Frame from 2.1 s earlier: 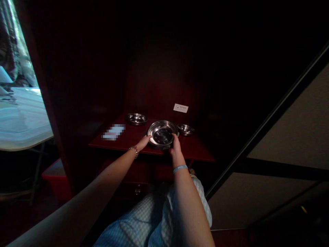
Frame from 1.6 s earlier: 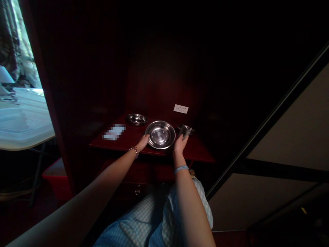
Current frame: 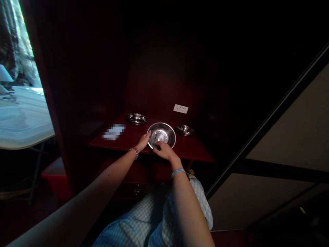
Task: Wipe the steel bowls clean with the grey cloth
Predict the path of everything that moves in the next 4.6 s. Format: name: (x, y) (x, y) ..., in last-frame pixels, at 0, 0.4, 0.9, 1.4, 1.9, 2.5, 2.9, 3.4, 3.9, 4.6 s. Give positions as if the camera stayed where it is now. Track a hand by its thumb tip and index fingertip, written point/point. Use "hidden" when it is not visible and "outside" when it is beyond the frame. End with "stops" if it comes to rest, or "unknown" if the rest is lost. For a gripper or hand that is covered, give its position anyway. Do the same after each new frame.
grey cloth: (156, 143) (152, 139) (154, 137) (161, 135) (169, 138) (157, 143) (150, 142) (153, 142) (167, 137) (154, 143)
right hand: (153, 148)/(152, 144) (147, 147)/(151, 137) (151, 141)/(152, 135) (157, 140)/(162, 133) (162, 143)/(165, 141) (152, 144)/(157, 148) (145, 148)/(147, 137) (153, 148)/(154, 145) (164, 146)/(164, 145) (153, 147)/(151, 143)

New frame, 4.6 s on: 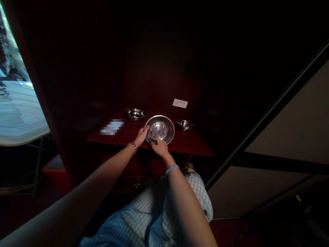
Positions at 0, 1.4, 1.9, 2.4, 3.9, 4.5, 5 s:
grey cloth: (153, 138) (165, 134) (166, 132) (167, 133) (162, 136) (153, 133) (154, 136)
left hand: (150, 125)/(151, 128) (150, 131)/(151, 128) (150, 131)/(151, 128) (150, 130)/(151, 128) (154, 133)/(155, 132) (152, 132)/(154, 132) (150, 129)/(152, 132)
right hand: (152, 142)/(150, 138) (161, 143)/(161, 141) (165, 136)/(164, 136) (165, 137)/(171, 136) (163, 136)/(167, 133) (149, 140)/(153, 133) (152, 142)/(153, 137)

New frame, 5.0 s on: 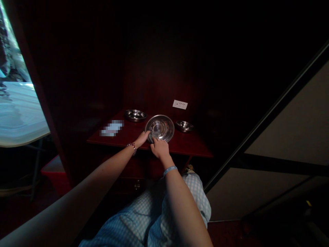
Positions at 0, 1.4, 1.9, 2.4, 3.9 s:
grey cloth: (154, 137) (168, 131) (168, 133) (169, 135) (175, 134)
left hand: (150, 130)/(152, 133) (149, 128)/(150, 130) (149, 128)/(150, 130) (152, 127)/(153, 127) (155, 138)/(155, 140)
right hand: (152, 143)/(153, 139) (169, 136)/(172, 132) (169, 132)/(177, 134) (167, 136)/(167, 136) (173, 135)/(173, 134)

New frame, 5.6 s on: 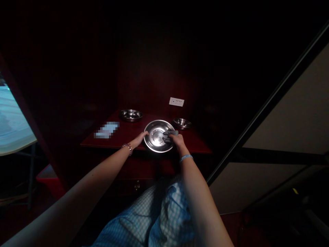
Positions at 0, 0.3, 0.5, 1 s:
large steel bowl: (159, 136) (161, 132) (160, 132) (159, 127)
left hand: (148, 133)/(150, 135) (149, 130)/(152, 130) (153, 133)/(154, 131) (155, 135)/(156, 131)

